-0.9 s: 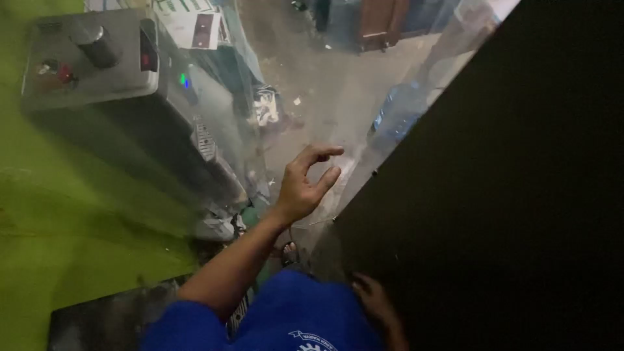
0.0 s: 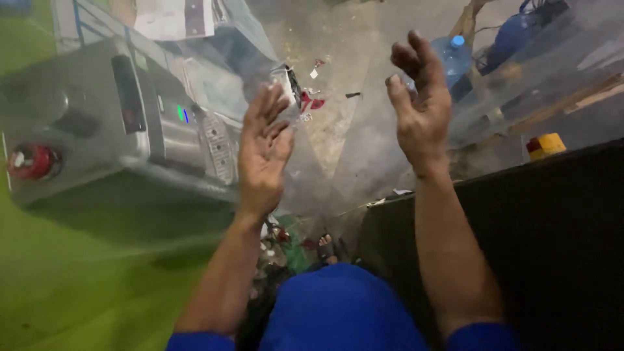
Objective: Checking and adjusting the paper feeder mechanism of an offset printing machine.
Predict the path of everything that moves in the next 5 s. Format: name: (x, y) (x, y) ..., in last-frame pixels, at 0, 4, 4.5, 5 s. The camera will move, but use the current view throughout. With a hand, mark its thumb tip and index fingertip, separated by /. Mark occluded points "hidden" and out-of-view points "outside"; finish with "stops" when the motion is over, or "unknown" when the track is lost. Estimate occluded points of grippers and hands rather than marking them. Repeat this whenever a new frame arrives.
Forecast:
left hand: (286, 135)/(262, 86) (303, 12)/(298, 17) (305, 37)/(298, 42) (310, 95)/(303, 99)

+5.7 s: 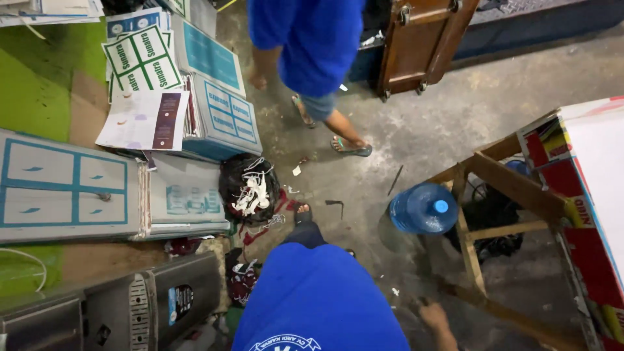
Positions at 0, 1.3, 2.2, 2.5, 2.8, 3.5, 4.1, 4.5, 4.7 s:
left hand: (249, 295)/(244, 292) (284, 143)/(279, 142) (380, 70)/(369, 76) (455, 30)/(439, 45) outside/(521, 4) outside outside outside outside
right hand: (416, 300)/(422, 296) (386, 119)/(400, 102) (538, 29)/(554, 18) (619, 28)/outside outside outside outside outside outside

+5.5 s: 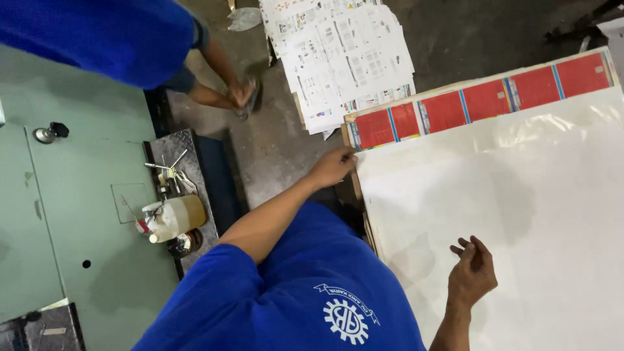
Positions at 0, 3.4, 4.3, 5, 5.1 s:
right hand: (471, 245)/(475, 237) outside outside outside outside

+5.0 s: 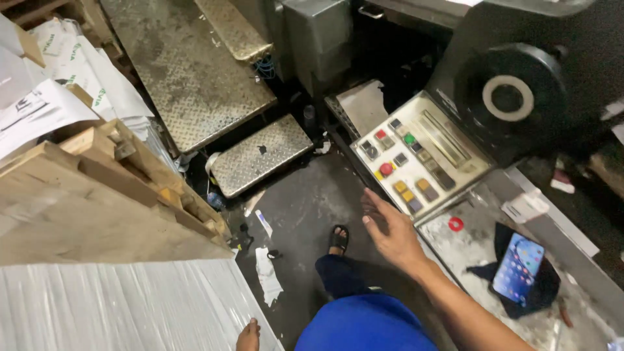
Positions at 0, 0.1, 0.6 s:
left hand: (255, 313)/(258, 322) (253, 306)/(259, 316) (251, 227)/(250, 235)
right hand: (366, 221)/(368, 191) (363, 196)/(367, 168) (387, 51)/(398, 25)

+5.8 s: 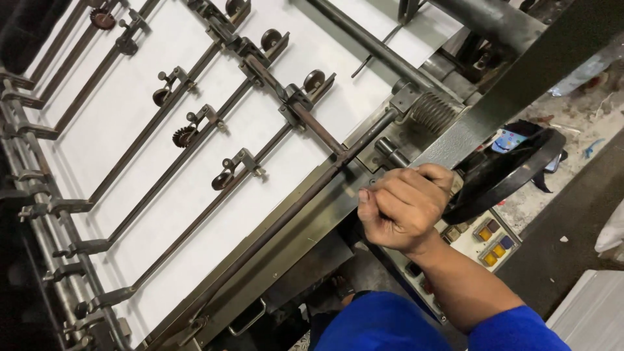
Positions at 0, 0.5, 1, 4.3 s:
right hand: (365, 187)/(377, 206) (363, 189)/(370, 203) (361, 192)/(373, 208) (377, 193)/(378, 200)

